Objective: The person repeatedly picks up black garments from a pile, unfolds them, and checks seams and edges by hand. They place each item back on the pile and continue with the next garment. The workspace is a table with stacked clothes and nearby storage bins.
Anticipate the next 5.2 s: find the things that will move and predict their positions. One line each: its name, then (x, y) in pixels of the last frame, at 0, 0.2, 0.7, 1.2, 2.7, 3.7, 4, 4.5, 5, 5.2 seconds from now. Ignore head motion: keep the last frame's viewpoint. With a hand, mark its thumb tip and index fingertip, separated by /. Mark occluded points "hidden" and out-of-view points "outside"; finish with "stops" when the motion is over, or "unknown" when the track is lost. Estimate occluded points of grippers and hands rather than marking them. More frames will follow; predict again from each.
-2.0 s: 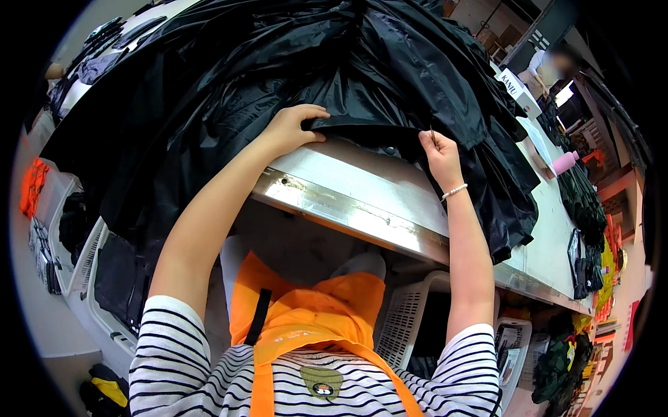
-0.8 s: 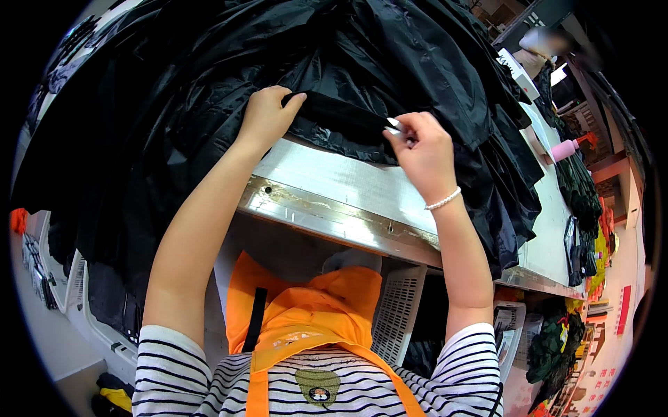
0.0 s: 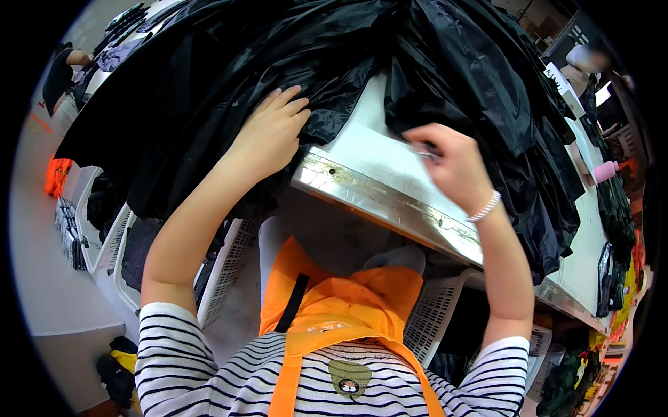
small thread snips: (426, 152) (330, 139) (457, 170) (444, 136) (448, 138) (430, 126) (450, 132) (447, 172) (477, 173) (505, 134)
black nylon garment: (334, 104) (337, 95) (391, 122) (401, 117) (408, 118) (403, 116) (408, 119) (421, 113) (434, 121) (403, 121)
left hand: (294, 134)/(306, 110) (293, 130)/(308, 102) (338, 132)/(343, 101) (384, 102)/(381, 116) (420, 107)/(423, 116) (412, 105)/(415, 116) (415, 114)/(416, 119) (385, 138)/(386, 139) (319, 134)/(312, 115) (301, 127)/(313, 114)
right hand: (421, 150)/(411, 138) (329, 142)/(335, 126) (441, 170)/(438, 157) (428, 137)/(426, 134) (437, 138)/(447, 135) (426, 135)/(433, 129) (424, 133)/(435, 128) (444, 161)/(448, 157) (490, 174)/(484, 170) (492, 139)/(474, 134)

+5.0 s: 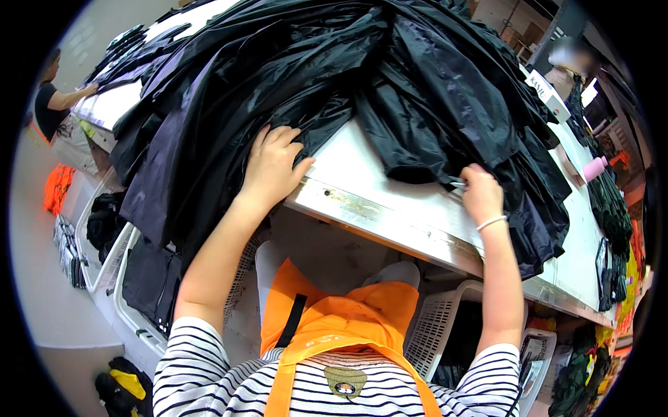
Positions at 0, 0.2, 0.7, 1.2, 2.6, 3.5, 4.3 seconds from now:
small thread snips: (459, 185) (479, 144) (346, 178) (431, 199) (411, 195) (412, 192) (411, 183)
black nylon garment: (409, 141) (375, 144) (375, 144) hidden hidden hidden hidden
black nylon garment: hidden (298, 123) (291, 164) (359, 184) (360, 179) (361, 176) (355, 175)
left hand: (309, 161)/(301, 143) (292, 155)/(303, 142) (240, 135)/(259, 123) (342, 227)/(353, 186) (376, 175)/(385, 166) (382, 188)/(380, 183) (382, 191)/(377, 186)
right hand: (472, 184)/(465, 181) (467, 150)/(449, 147) (357, 170)/(348, 166) (414, 200)/(414, 189) (392, 189)/(396, 186) (400, 194)/(408, 187) (391, 189)/(398, 184)

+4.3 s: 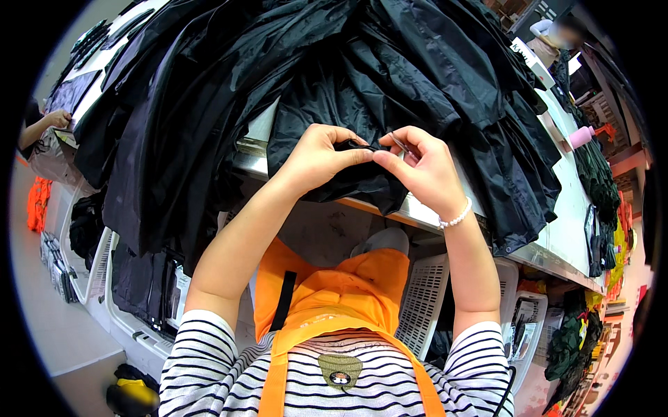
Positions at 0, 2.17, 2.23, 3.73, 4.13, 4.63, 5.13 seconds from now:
small thread snips: (402, 147) (377, 149) (381, 148) (410, 178) (392, 187) (396, 170) (387, 138)
black nylon garment: (339, 141) (335, 144) (335, 144) (343, 142) (344, 143) (335, 140) (391, 141)
left hand: (371, 157)/(363, 152) (348, 136)/(356, 143) (348, 137)/(356, 143) (350, 187)/(354, 183) (361, 185)/(354, 184) (368, 190)/(362, 189) (337, 173)/(328, 150)
right hand: (381, 155)/(387, 149) (371, 155)/(381, 148) (374, 153)/(384, 144) (403, 183)/(400, 172) (391, 191)/(393, 188) (387, 177)/(395, 170) (374, 141)/(379, 129)

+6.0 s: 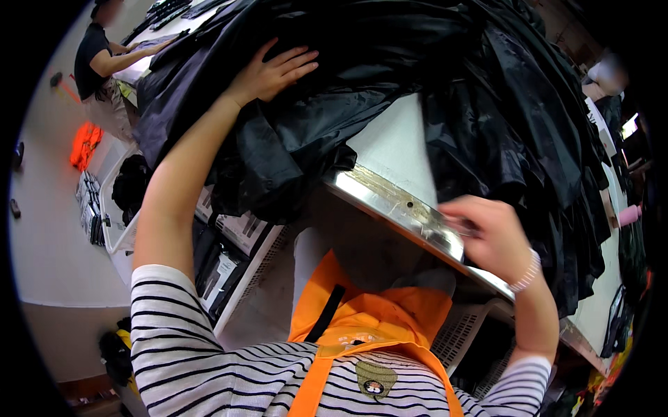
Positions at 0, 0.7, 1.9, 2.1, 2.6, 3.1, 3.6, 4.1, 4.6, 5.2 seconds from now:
small thread snips: (461, 226) (506, 213) (487, 190) (488, 186) (529, 174) (544, 171) (454, 162) (507, 158) (324, 154) (517, 203)
black nylon garment: (303, 130) (455, 164) (442, 166) (441, 164) (457, 163) (460, 161) (474, 160) (510, 136) (443, 166) hidden
black nylon garment: hidden hidden hidden hidden hidden hidden hidden (281, 166) (291, 167) (440, 214)
left hand: (290, 80)/(316, 64) (272, 128)/(313, 112) (418, 178)/(413, 180) (422, 167)/(420, 171) (401, 149)/(408, 142) (398, 135)/(405, 141) (434, 221)/(437, 199) (318, 110)/(327, 90) (318, 106)/(331, 95) (396, 252)/(416, 204)
right hand: (456, 218)/(445, 203) (504, 211)/(503, 204) (468, 188)/(467, 196) (471, 183)/(469, 190) (512, 162)/(507, 176) (523, 159)/(512, 160) (457, 163)/(449, 153) (498, 157)/(501, 149) (324, 165)/(334, 158) (502, 198)/(496, 201)

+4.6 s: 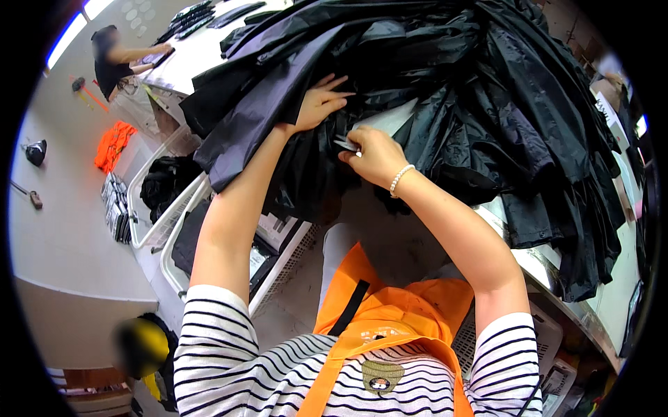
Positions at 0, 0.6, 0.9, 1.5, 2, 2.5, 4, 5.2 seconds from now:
small thread snips: (348, 146) (526, 182) (529, 184) (521, 213) (495, 261) (488, 268) (479, 232) (518, 229)
black nylon garment: (318, 162) (456, 198) (456, 191) (437, 209) (456, 187) (459, 184) (475, 168) (477, 172)
left hand: (340, 106)/(351, 96) (416, 228)/(431, 180) (425, 216)/(432, 204) (421, 256)/(406, 227) (404, 234)/(417, 235) (407, 226)/(423, 224) (458, 227)/(450, 200) (477, 175)/(476, 190)
right hand: (348, 155)/(357, 149) (512, 179)/(507, 183) (518, 179)/(511, 183) (500, 199)/(506, 201) (475, 242)/(484, 236) (449, 260)/(462, 242) (474, 241)/(484, 230) (499, 222)/(519, 205)

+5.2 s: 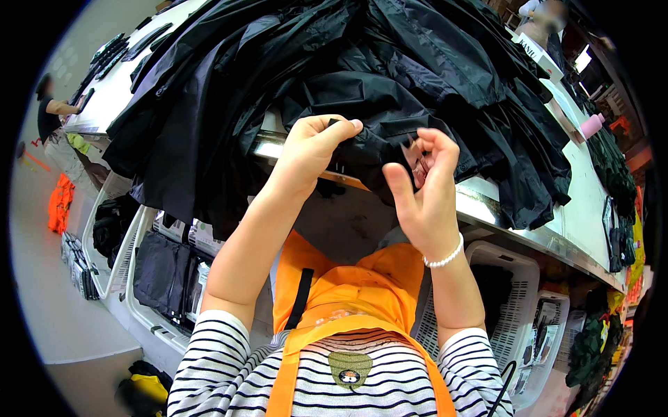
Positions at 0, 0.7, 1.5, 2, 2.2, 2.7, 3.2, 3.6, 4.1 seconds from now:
small thread snips: (415, 163) (394, 149) (454, 155) (383, 116) (418, 103) (423, 95) (312, 137) (349, 149) (390, 130)
black nylon garment: (365, 123) (357, 121) (364, 121) (415, 109) (446, 93) (452, 81) hidden hidden hidden
black nylon garment: hidden hidden hidden hidden hidden hidden (233, 147) (293, 137) (344, 193)
left hand: (355, 123)/(358, 138) (362, 127)/(367, 142) (393, 164)/(389, 169) (314, 155)/(303, 127) (244, 105)/(234, 72) (221, 84)/(208, 68) (215, 137)/(214, 102) (205, 123)/(213, 92) (332, 243)/(332, 218)
right hand: (390, 161)/(411, 139) (389, 160)/(399, 149) (426, 141)/(430, 135) (381, 121)/(381, 100) (415, 105)/(413, 77) (427, 95)/(417, 71) (312, 140)/(300, 126) (353, 145)/(342, 141) (389, 135)/(378, 124)

